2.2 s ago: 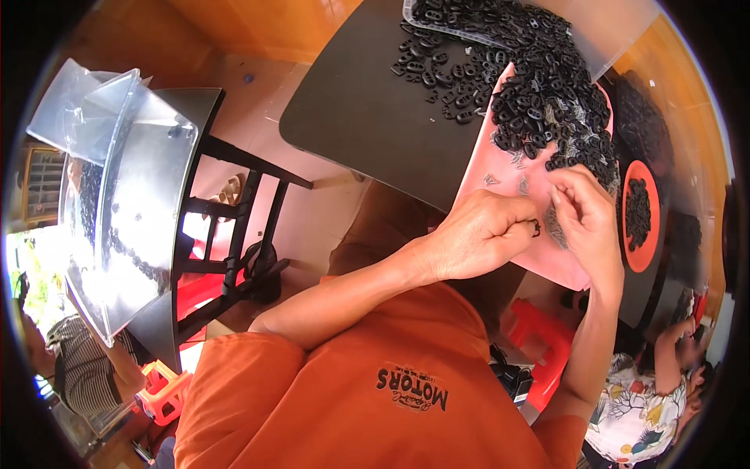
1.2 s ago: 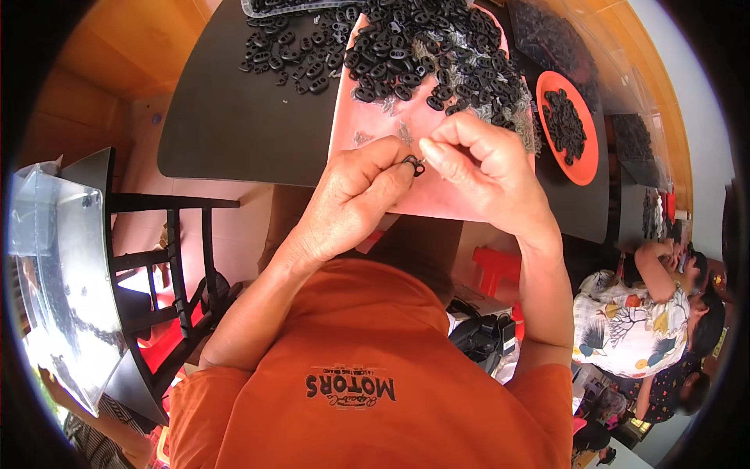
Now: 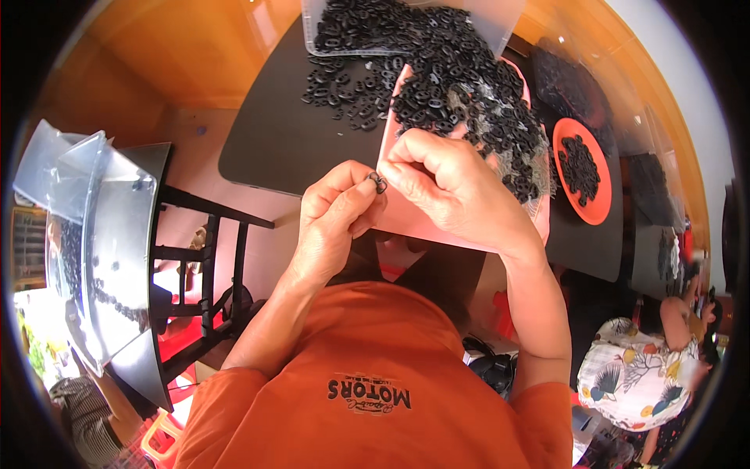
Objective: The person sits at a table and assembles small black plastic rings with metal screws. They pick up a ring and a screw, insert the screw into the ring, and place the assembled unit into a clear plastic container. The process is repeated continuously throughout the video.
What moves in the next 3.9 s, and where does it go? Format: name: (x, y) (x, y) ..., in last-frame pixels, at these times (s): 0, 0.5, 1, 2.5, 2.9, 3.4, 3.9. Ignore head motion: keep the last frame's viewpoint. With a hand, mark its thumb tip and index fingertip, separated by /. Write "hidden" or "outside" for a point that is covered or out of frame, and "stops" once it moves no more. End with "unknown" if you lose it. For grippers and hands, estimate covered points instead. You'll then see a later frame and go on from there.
black plastic two-hole insert: (377, 183) (245, 211) (187, 239) (142, 281) (127, 285) (131, 282) (139, 265)
small metal screw: (382, 176) hidden hidden hidden (114, 288) (118, 281) (122, 273)
left hand: (366, 179)/(378, 194) (232, 217)/(250, 217) (176, 251)/(195, 243) (133, 283)/(145, 277) (123, 291)/(133, 286) (128, 289)/(137, 278) (135, 273)/(145, 263)
right hand: (388, 172)/(402, 175) (237, 198)/(262, 200) (168, 234)/(196, 226) (125, 270)/(144, 270) (110, 291)/(119, 281) (119, 277)/(130, 277) (112, 268)/(129, 269)

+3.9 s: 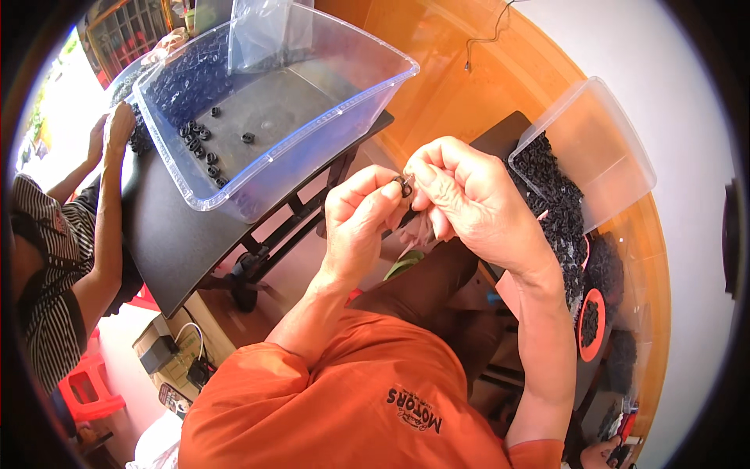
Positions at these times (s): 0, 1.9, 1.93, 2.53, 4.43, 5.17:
black plastic two-hole insert: (403, 186) (357, 139) (358, 139) (411, 168) (485, 242) (432, 200)
small metal screw: (408, 178) hidden hidden hidden (490, 239) (438, 195)
left hand: (393, 186)/(407, 190) (351, 148)/(355, 165) (352, 149)/(355, 166) (399, 178)/(405, 189) (481, 240)/(482, 251) (422, 195)/(423, 209)
right hand: (415, 166)/(416, 183) (410, 281)/(413, 245) (409, 281)/(413, 246) (441, 264)/(452, 226) (507, 205)/(514, 209) (457, 180)/(461, 201)

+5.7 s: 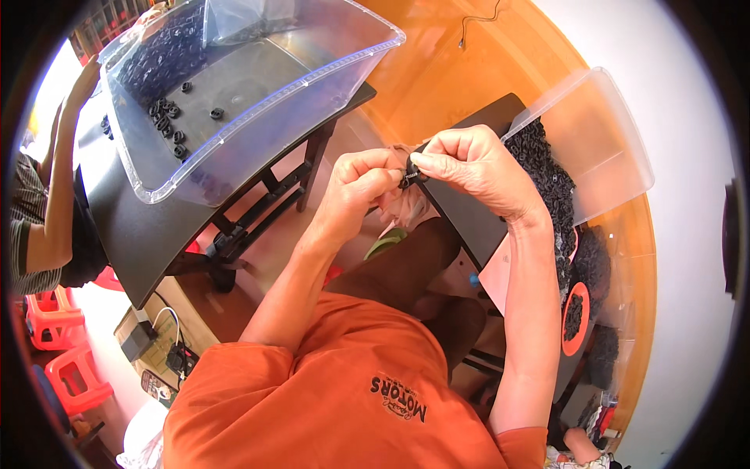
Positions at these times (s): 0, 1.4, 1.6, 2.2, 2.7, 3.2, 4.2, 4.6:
black plastic two-hole insert: (405, 179) (384, 163) (380, 164) (379, 152) (379, 142) (382, 151) (398, 168) hidden
black oval plastic ring: (412, 166) (407, 157) (399, 157) (388, 147) (386, 140) (389, 148) (404, 168) (429, 191)
left hand: (393, 176)/(391, 192) (374, 164)/(377, 177) (372, 165)/(375, 178) (371, 154)/(380, 164) (371, 147)/(383, 153) (361, 155)/(381, 162) (390, 162)/(387, 183) (417, 185)/(404, 206)
right hand: (415, 158)/(425, 175) (403, 141)/(414, 161) (393, 141)/(408, 162) (385, 128)/(404, 161) (384, 137)/(401, 137) (385, 174)/(402, 154) (410, 183)/(415, 168) (418, 199)/(441, 193)

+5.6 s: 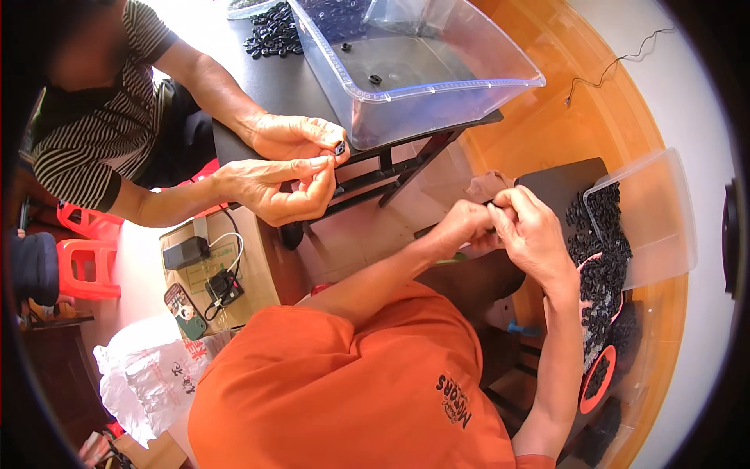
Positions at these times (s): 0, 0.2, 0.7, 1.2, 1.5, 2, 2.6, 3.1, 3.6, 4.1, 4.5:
black plastic two-hole insert: hidden hidden hidden hidden hidden hidden hidden (538, 277) (540, 283) (551, 292) (560, 301)
black oval plastic ring: (489, 205) hidden hidden hidden hidden hidden hidden (540, 279) (543, 286) (556, 295) (562, 304)
left hand: (494, 213)/(490, 235) (508, 252)/(501, 268) (512, 279)/(503, 290) (510, 275)/(503, 287) (516, 281)/(509, 294) (517, 290)/(507, 301) (520, 256)/(521, 280) (532, 265)/(520, 281) (540, 273)/(530, 289) (550, 285)/(540, 297) (559, 289)/(545, 305)
right hand: (496, 210)/(502, 205) (418, 172)/(419, 175) (342, 141)/(364, 165) (348, 143)/(362, 163) (343, 140)/(360, 165) (373, 169)/(381, 172) (495, 247)/(497, 247) (537, 288)/(553, 278) (536, 291)/(554, 279) (551, 295)/(563, 285) (574, 306)/(563, 310)

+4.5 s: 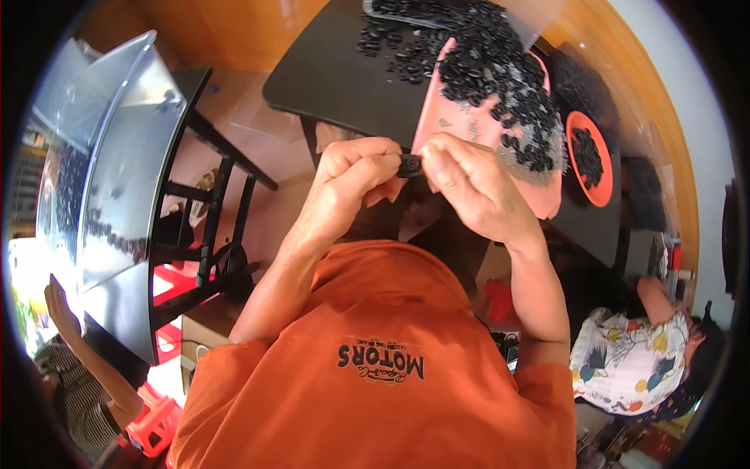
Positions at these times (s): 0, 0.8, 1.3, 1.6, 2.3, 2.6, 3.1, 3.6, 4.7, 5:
black oval plastic ring: hidden hidden hidden hidden hidden hidden (418, 90) hidden (435, 113) (439, 116)
left hand: (387, 155)/(393, 186) (468, 162)/(448, 175) (466, 161)/(453, 166) (468, 170)/(461, 172) (472, 187)/(469, 190) (476, 200)/(465, 205) (482, 195)/(467, 201) (465, 167)/(460, 171) (433, 127)/(423, 134) (441, 119)/(443, 126)
right hand: (421, 159)/(424, 168) (587, 149)/(590, 170) (450, 90)/(445, 82) (432, 76)/(432, 70) (435, 85)/(443, 82) (441, 90)/(443, 84) (432, 96)/(431, 87) (438, 85)/(437, 78) (454, 125)/(438, 108) (468, 134)/(450, 106)

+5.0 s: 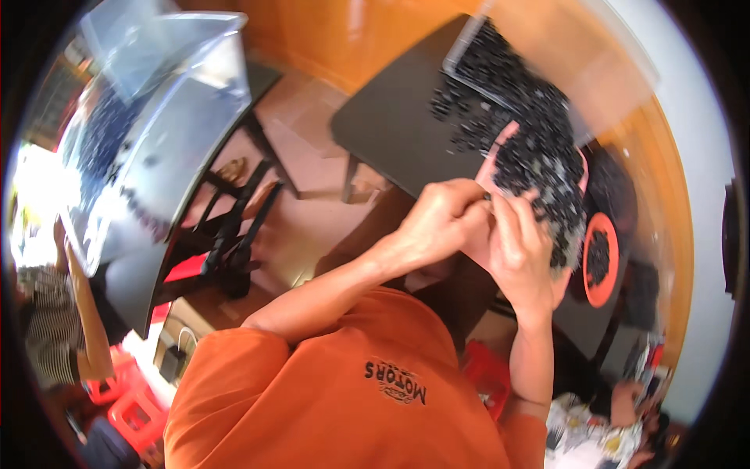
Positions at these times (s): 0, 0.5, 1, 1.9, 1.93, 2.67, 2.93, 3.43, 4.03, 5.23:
black oval plastic ring: (486, 198) (505, 226) (474, 204) (507, 218) (506, 216) (498, 189) stops
left hand: (488, 203)/(486, 208) (504, 228)/(506, 236) (480, 205)/(481, 202) (492, 254)/(487, 254) (492, 254)/(486, 254) (489, 253)/(481, 251) (488, 251)/(482, 249) (493, 248)/(483, 247) (489, 248)/(481, 245) (480, 262)/(486, 262)
right hand: (505, 222)/(500, 194) (521, 243)/(527, 219) (525, 216)/(523, 199) (526, 221)/(527, 203) (522, 225)/(522, 206) (513, 185)/(515, 183) (523, 190)/(524, 188) (484, 157)/(480, 142) (466, 143)/(470, 141) (494, 268)/(505, 268)

